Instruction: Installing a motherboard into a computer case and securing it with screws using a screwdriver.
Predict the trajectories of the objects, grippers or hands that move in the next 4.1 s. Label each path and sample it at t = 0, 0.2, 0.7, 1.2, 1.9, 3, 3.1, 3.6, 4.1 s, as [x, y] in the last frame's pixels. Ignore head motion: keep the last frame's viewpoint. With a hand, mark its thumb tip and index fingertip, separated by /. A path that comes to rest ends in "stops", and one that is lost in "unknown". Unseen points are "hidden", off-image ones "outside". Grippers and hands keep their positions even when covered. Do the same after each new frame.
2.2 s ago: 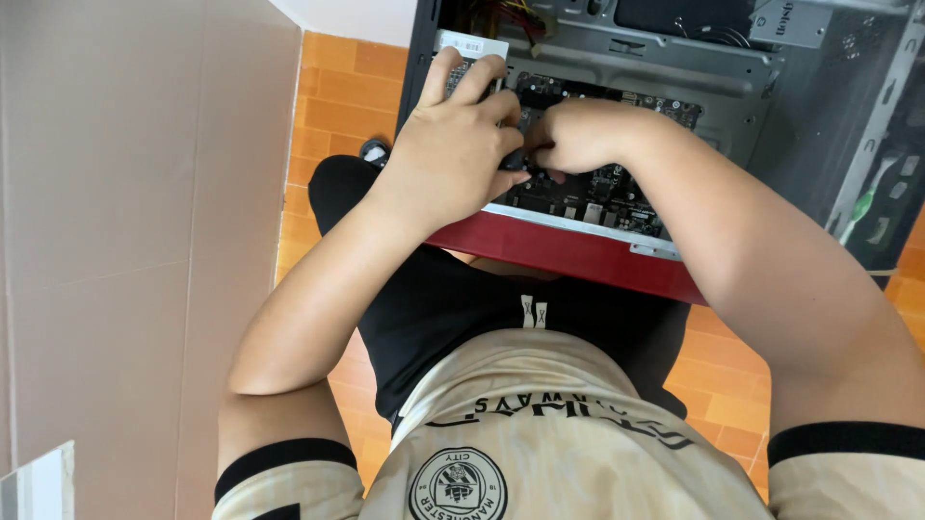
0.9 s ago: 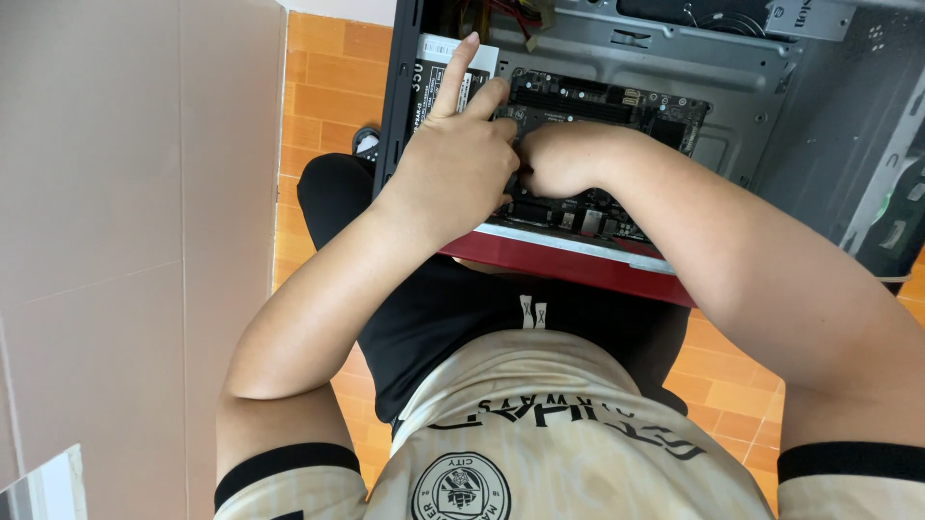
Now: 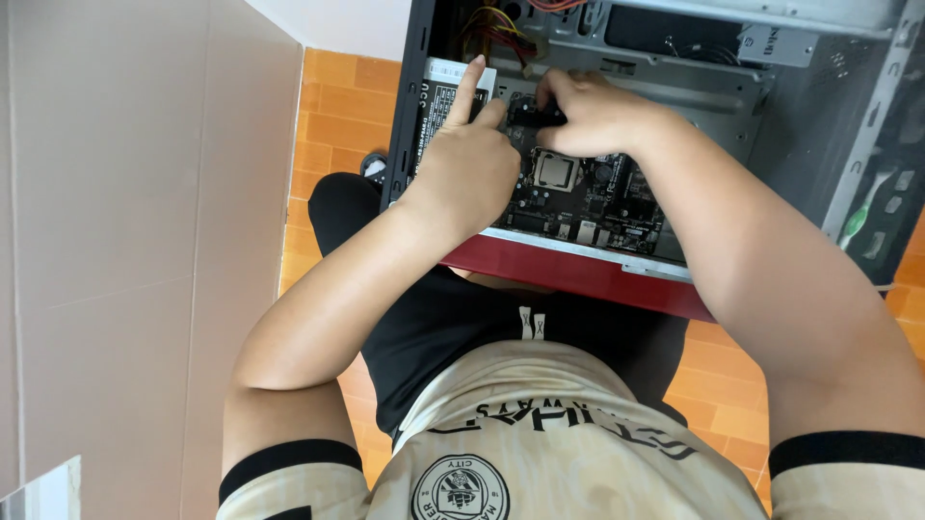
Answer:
left hand: [493, 165]/[469, 197] [500, 168]/[472, 195] [495, 180]/[476, 191] [510, 207]/[480, 177] [513, 216]/[459, 185] [496, 216]/[500, 177] [496, 216]/[503, 171] [503, 213]/[489, 175] [495, 214]/[497, 177]
right hand: [541, 139]/[546, 109] [524, 164]/[537, 104] [497, 203]/[505, 93] [491, 201]/[507, 97] [493, 198]/[500, 94] [481, 209]/[503, 115] [478, 206]/[502, 117] [481, 201]/[504, 120] [476, 207]/[498, 123]

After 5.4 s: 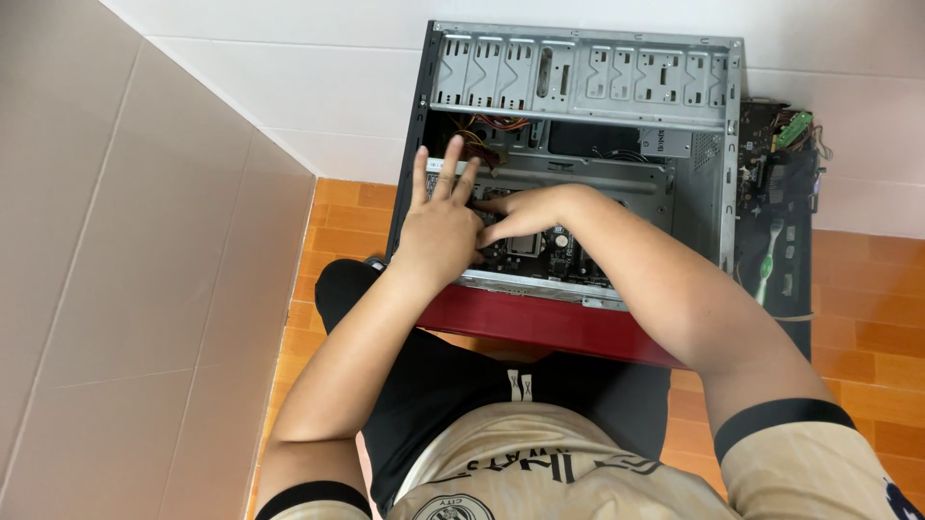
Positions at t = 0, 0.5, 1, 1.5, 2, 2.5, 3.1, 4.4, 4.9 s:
left hand: [482, 260]/[474, 231] [483, 264]/[477, 228] [485, 260]/[463, 227] [484, 255]/[471, 232] [480, 256]/[479, 233] [493, 255]/[459, 227] [479, 258]/[467, 237] [478, 253]/[481, 246] [477, 248]/[483, 249]
right hand: [462, 245]/[471, 204] [463, 247]/[470, 208] [465, 243]/[476, 210] [463, 249]/[471, 216] [468, 251]/[477, 240] [474, 240]/[487, 243] [475, 248]/[485, 262] [476, 248]/[498, 262] [477, 248]/[498, 259]

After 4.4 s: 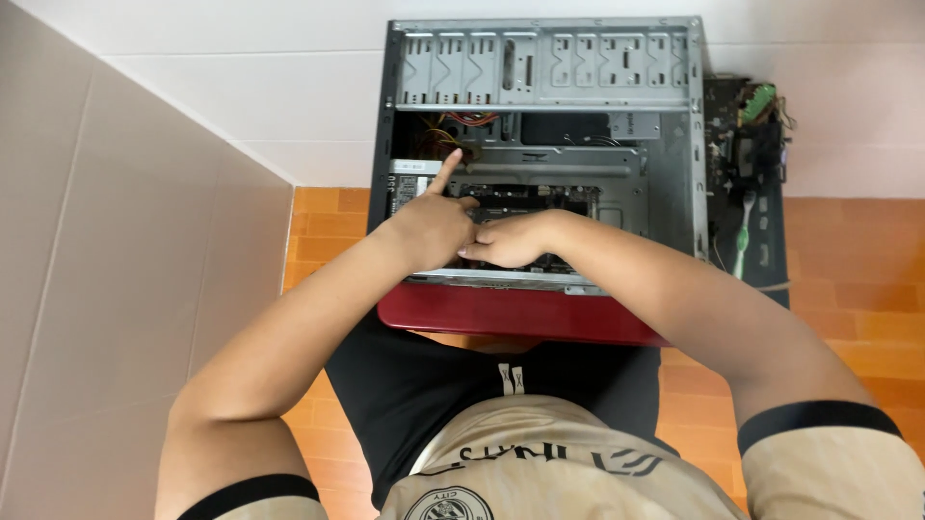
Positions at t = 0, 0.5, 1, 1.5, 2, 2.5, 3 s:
left hand: [457, 252]/[460, 245] [455, 248]/[461, 248] [510, 234]/[514, 185] [515, 367]/[528, 366] [516, 375]/[532, 370] [500, 384]/[499, 381] [510, 378]/[524, 375]
right hand: [454, 247]/[479, 260] [455, 248]/[477, 256] [517, 190]/[492, 195] [767, 266]/[778, 247] [687, 302]/[700, 281] [703, 278]/[712, 264] [729, 267]/[737, 245]

